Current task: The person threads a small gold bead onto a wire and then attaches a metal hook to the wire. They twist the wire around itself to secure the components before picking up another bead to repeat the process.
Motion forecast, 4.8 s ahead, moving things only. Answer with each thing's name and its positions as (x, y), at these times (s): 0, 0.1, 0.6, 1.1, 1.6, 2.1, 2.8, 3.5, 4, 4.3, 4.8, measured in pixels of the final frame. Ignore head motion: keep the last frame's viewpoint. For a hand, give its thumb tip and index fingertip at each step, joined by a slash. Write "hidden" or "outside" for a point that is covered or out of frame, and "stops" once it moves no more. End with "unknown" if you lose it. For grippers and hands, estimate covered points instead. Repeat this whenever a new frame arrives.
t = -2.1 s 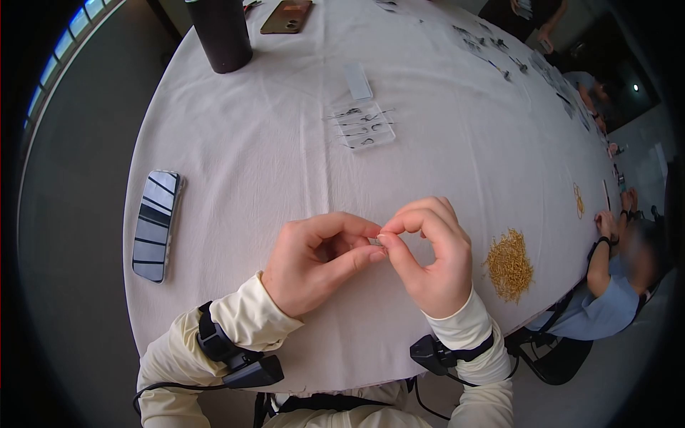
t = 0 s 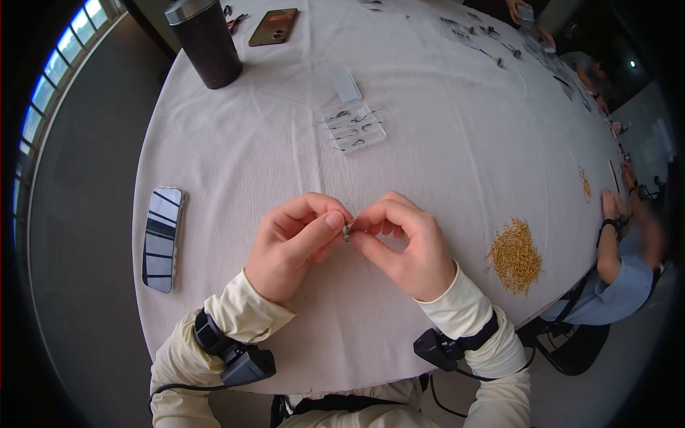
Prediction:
small bunch of black fishing hooks: (347, 232) (348, 230) (351, 232) (351, 224) (352, 227) (360, 240) (370, 240) (358, 234) (360, 230) stops
left hand: (335, 215)/(346, 219) (334, 213)/(345, 219) (335, 212)/(347, 215) (335, 211)/(347, 216) (338, 216)/(348, 219) (350, 227)/(356, 226) (356, 236)/(359, 234) (346, 224)/(348, 219) stops
right hand: (356, 238)/(358, 229) (357, 237)/(360, 230) (364, 235)/(364, 233) (369, 229)/(372, 224) (363, 233)/(366, 221) (370, 236)/(371, 240) (374, 242)/(375, 245) (384, 241)/(381, 236) (377, 247)/(377, 242) (378, 244)/(378, 238) (373, 243)/(376, 241)

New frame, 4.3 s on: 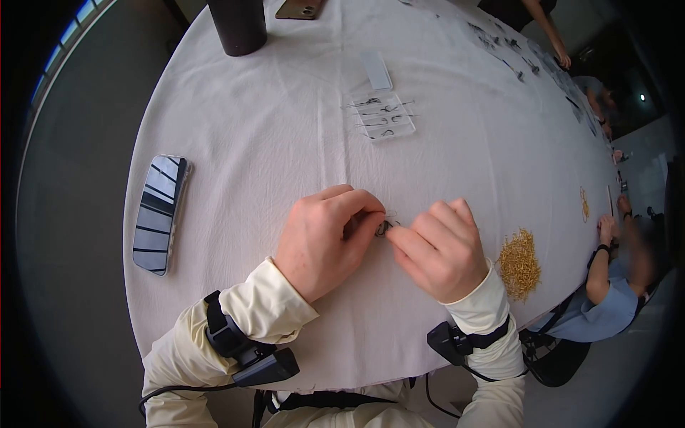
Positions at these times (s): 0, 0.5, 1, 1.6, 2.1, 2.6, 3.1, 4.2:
small bunch of black fishing hooks: (385, 227) (387, 223) (386, 225) (389, 227) (394, 225) (392, 224) (389, 223) (402, 218)
left hand: (375, 218)/(375, 212) (374, 217)/(374, 211) (375, 216)/(375, 212) (377, 219)/(378, 214) (384, 217)/(381, 212) (382, 216)/(382, 210) (381, 215)/(381, 210) (386, 220)/(389, 213)
right hand: (403, 241)/(405, 235) (399, 240)/(403, 238) (414, 229)/(410, 224) (410, 236)/(413, 235) (409, 230)/(418, 223) (412, 229)/(419, 230) (410, 227)/(418, 228) (411, 225)/(419, 223)

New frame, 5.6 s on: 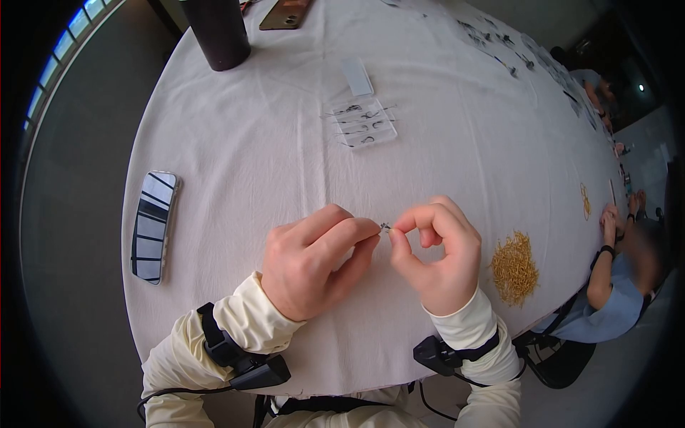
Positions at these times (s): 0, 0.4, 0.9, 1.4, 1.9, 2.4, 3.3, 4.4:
small bunch of black fishing hooks: (385, 227) (381, 234) (377, 234) (379, 234) (379, 236) (379, 236) (377, 235) (377, 248)
left hand: (364, 241)/(370, 234) (365, 241)/(364, 234) (357, 235)/(354, 231) (364, 248)/(364, 241) (366, 247)/(368, 239) (362, 247)/(368, 237) (363, 249)/(367, 241) (364, 260)/(362, 253)
right hand: (393, 237)/(405, 233) (400, 238)/(405, 240) (399, 240)/(404, 241) (396, 239)/(401, 240) (394, 239)/(399, 241) (393, 242)/(395, 241) (391, 271)/(388, 243) (385, 250)/(391, 246)

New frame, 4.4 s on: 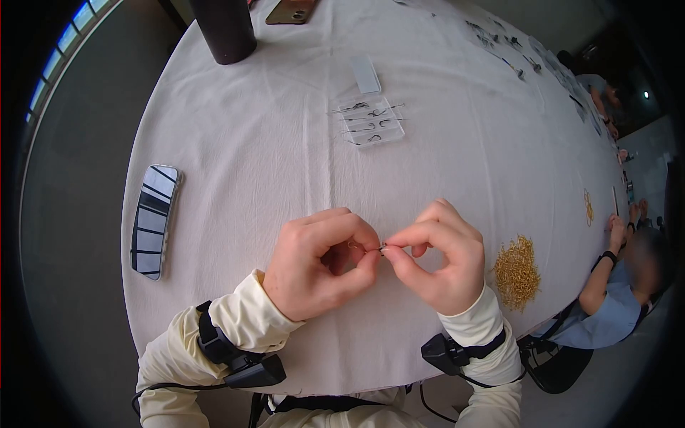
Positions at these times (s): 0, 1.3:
small bunch of black fishing hooks: (382, 248) (396, 253)
right hand: (390, 251)/(397, 247) (407, 254)/(420, 254)

